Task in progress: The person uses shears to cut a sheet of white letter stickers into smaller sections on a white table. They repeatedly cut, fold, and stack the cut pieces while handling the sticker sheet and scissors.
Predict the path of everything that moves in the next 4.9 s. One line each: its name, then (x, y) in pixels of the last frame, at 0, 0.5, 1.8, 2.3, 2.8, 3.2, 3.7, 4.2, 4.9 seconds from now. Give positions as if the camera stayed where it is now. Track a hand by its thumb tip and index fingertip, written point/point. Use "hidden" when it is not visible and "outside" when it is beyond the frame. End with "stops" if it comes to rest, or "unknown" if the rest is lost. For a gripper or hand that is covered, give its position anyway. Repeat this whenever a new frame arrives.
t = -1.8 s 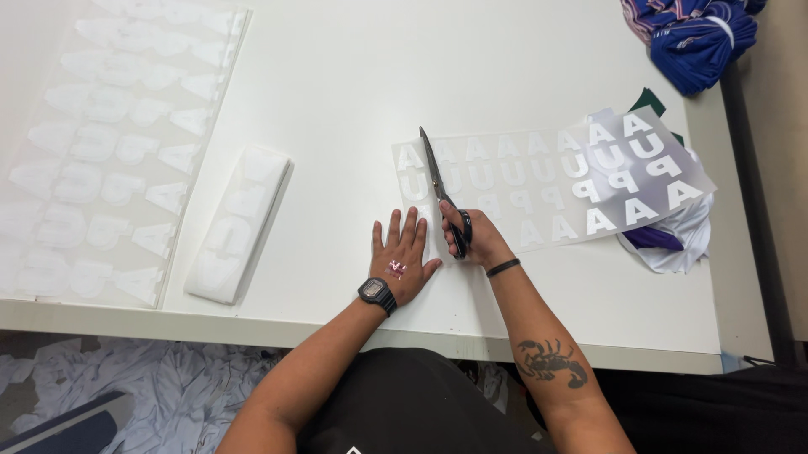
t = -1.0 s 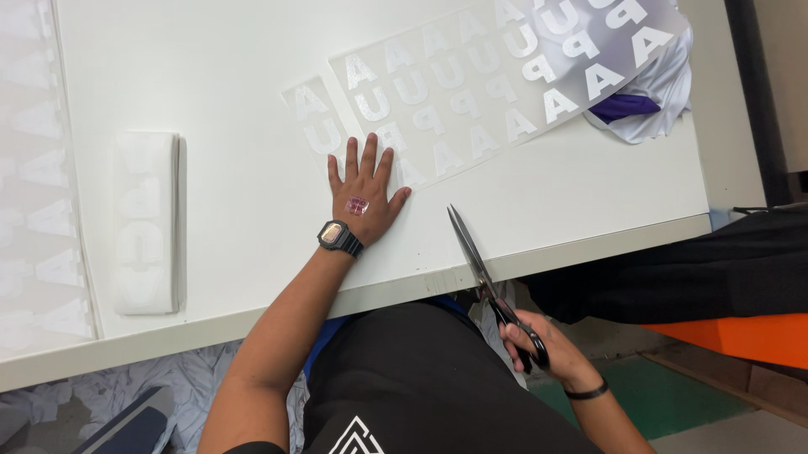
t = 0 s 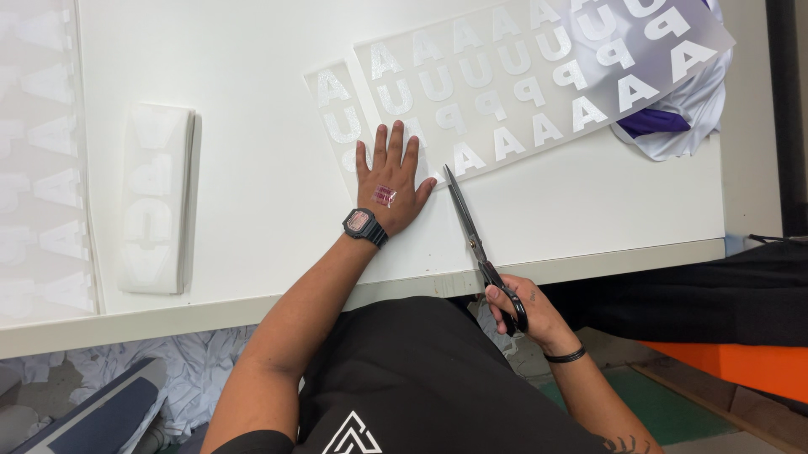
black-handled shears: (477, 247) (477, 243) (493, 124) (523, 208) (514, 223) (526, 283) (502, 275) (498, 275) (489, 267)
sheet of white letter stickers: (530, 78) (529, 76) (557, 67) (557, 67) (557, 67) (557, 67) (565, 97) (560, 102) (557, 101)
left hand: (434, 179)/(415, 133) (439, 174)/(412, 124) (579, 272)/(595, 208) unknown
right hand: (487, 285)/(492, 304) (484, 283)/(493, 301) (517, 141)/(484, 163) (536, 248)/(515, 257) (529, 271)/(501, 279) (542, 326)/(529, 335) (517, 320)/(516, 335) (510, 320)/(508, 338) (491, 314)/(499, 336)

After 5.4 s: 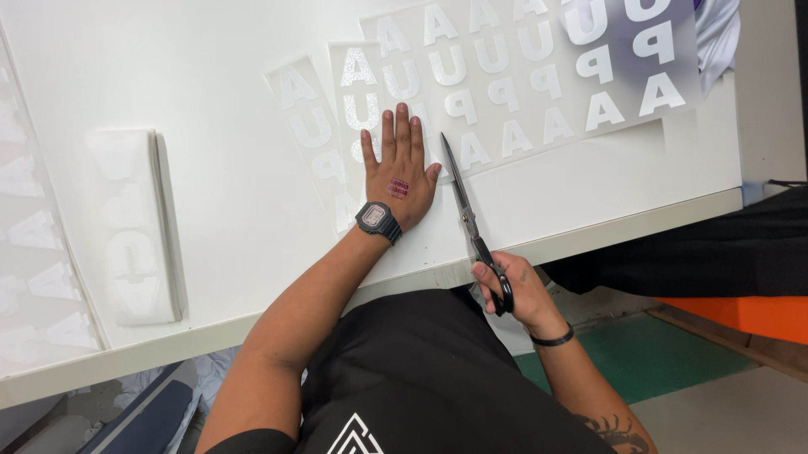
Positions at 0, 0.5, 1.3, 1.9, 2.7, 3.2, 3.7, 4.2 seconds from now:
black-handled shears: (471, 222) (454, 161) (534, 262) (518, 235) (515, 229) (501, 181) (478, 65) (549, 236)
sheet of white letter stickers: (530, 69) (526, 67) (545, 62) (551, 63) (551, 60) (549, 56) (549, 49) (541, 60)
AUPA sticker strip: (364, 126) (363, 125) (345, 145) (345, 145) (345, 145) (345, 145) (345, 145) hidden
left hand: (437, 166)/(413, 117) (440, 160)/(413, 109) (478, 148)/(453, 94) (480, 149)/(458, 95) (480, 151)/(458, 96) (485, 148)/(460, 91) (488, 146)/(462, 86) (497, 140)/(468, 78)
right hand: (472, 262)/(481, 283) (456, 187)/(460, 213) (553, 312)/(542, 323) (528, 280)/(531, 298) (523, 272)/(527, 291) (513, 220)/(511, 243) (472, 77)/(476, 117) (573, 290)/(553, 297)

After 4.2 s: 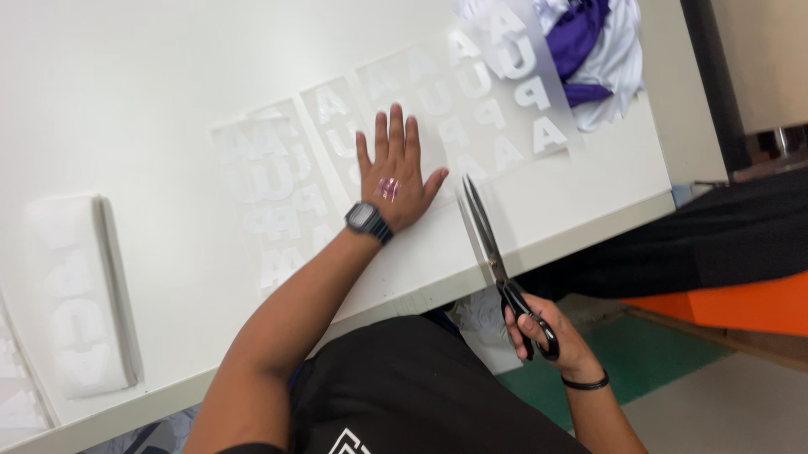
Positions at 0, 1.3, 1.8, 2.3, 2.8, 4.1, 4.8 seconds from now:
black-handled shears: (495, 262) (465, 280) (454, 258) (437, 214) (413, 164) (491, 296) (479, 279)
sheet of white letter stickers: (461, 107) (447, 130) (445, 132) (445, 132) (444, 137) (450, 139) (452, 137)
left hand: (438, 177)/(404, 124) (416, 180)/(392, 133) (416, 187)/(393, 141) (417, 186)/(393, 139) (415, 187)/(390, 137) (440, 211)/(408, 148) (441, 211)/(409, 149)
right hand: (520, 314)/(507, 321) (475, 325)/(482, 338) (462, 302)/(473, 320) (445, 248)/(450, 269) (404, 179)/(416, 209) (505, 342)/(506, 351) (491, 326)/(496, 340)

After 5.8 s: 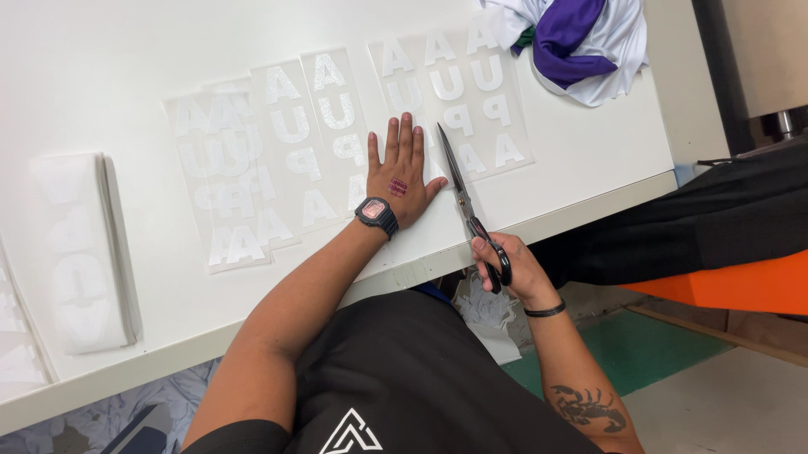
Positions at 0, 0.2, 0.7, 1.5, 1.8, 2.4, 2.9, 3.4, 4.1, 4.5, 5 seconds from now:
black-handled shears: (463, 202) (463, 194) (458, 181) (443, 92) (534, 222) (457, 217) (451, 212) (447, 212) (425, 152) (407, 106) (396, 46)
sheet of white letter stickers: (452, 102) (453, 101) (452, 102) (446, 105) (468, 101) (399, 73) (392, 67) (392, 68) (394, 68) (392, 70) (397, 66)
AUPA sticker strip: hidden hidden hidden hidden (364, 122) (305, 131) stops
left hand: (449, 177)/(419, 121) (449, 176)/(419, 120) (451, 178)/(420, 120) (430, 186)/(400, 127) (450, 171)/(420, 115) (407, 137)/(374, 67) (404, 137)/(372, 68) (416, 138)/(376, 78) (415, 136)/(375, 76) (414, 135)/(373, 70) (399, 148)/(361, 85)
right hand: (475, 237)/(476, 258) (474, 228)/(475, 250) (469, 213)/(469, 236) (458, 112)/(448, 148) (552, 269)/(533, 279) (468, 254)/(473, 273) (461, 248)/(467, 268) (457, 248)/(464, 269) (428, 175)/(438, 204) (395, 117)/(412, 154) (398, 58)/(403, 100)

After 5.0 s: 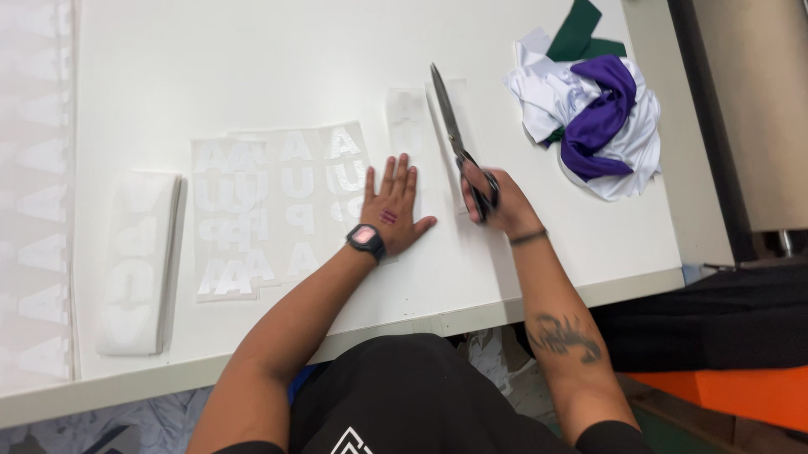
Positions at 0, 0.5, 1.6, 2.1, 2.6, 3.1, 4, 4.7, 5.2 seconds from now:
black-handled shears: (456, 139) (519, 306) (515, 278) (514, 276) (508, 244) (502, 202) (511, 112) (557, 238) (541, 186)
sheet of white letter stickers: (448, 149) (463, 146) (460, 141) (464, 141) (463, 141) (462, 141) (460, 138) (460, 154) (460, 154)
AUPA sticker strip: (407, 145) (400, 162) stops
left hand: (438, 216)/(413, 159) (487, 205)/(473, 153) (488, 207)/(472, 154) (493, 209)/(474, 155) (494, 209)/(475, 153) (495, 206)/(475, 151) (490, 204)/(468, 151) (457, 336)/(472, 331) (275, 369)/(261, 341)
right hand: (457, 149)/(453, 180) (527, 348)/(524, 364) (516, 314)/(519, 333) (514, 312)/(517, 331) (510, 279)/(513, 301) (503, 227)/(503, 250) (523, 129)/(510, 159) (544, 280)/(570, 293) (523, 204)/(534, 181)

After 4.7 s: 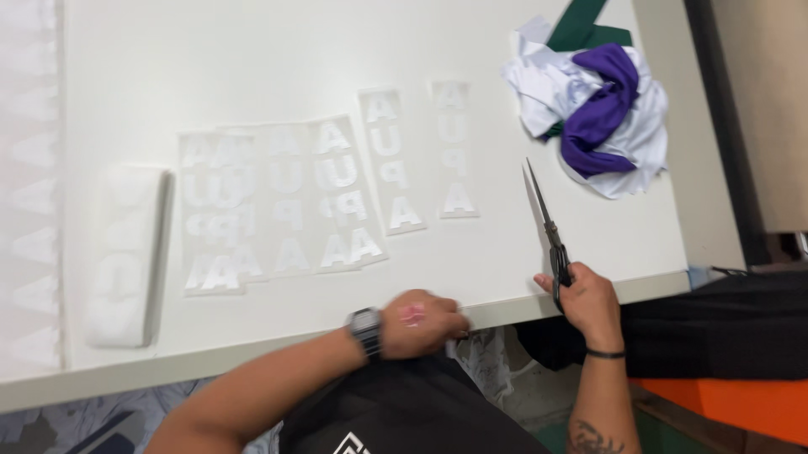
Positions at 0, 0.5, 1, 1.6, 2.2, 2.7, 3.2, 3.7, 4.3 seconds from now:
black-handled shears: (553, 235) (535, 180) stops
bundle of letter sticker strips: hidden hidden (327, 173) (319, 191) (302, 200) (298, 202) (295, 192) (301, 172) (298, 166)
left hand: (444, 335)/(460, 330) (255, 366)/(242, 337) (328, 226)/(306, 197) (364, 236)/(302, 190) (341, 274)/(291, 235) (305, 284)/(289, 244) (286, 251)/(234, 196) (243, 205)/(242, 190) (276, 192)/(246, 178)
right hand: (539, 278)/(566, 292) (517, 199)/(529, 176) (328, 236)/(337, 192) (307, 183)/(314, 130) (287, 171)/(281, 104) (291, 165)/(295, 106) (297, 159)/(298, 147) (345, 168)/(348, 150) (337, 190)/(343, 157)

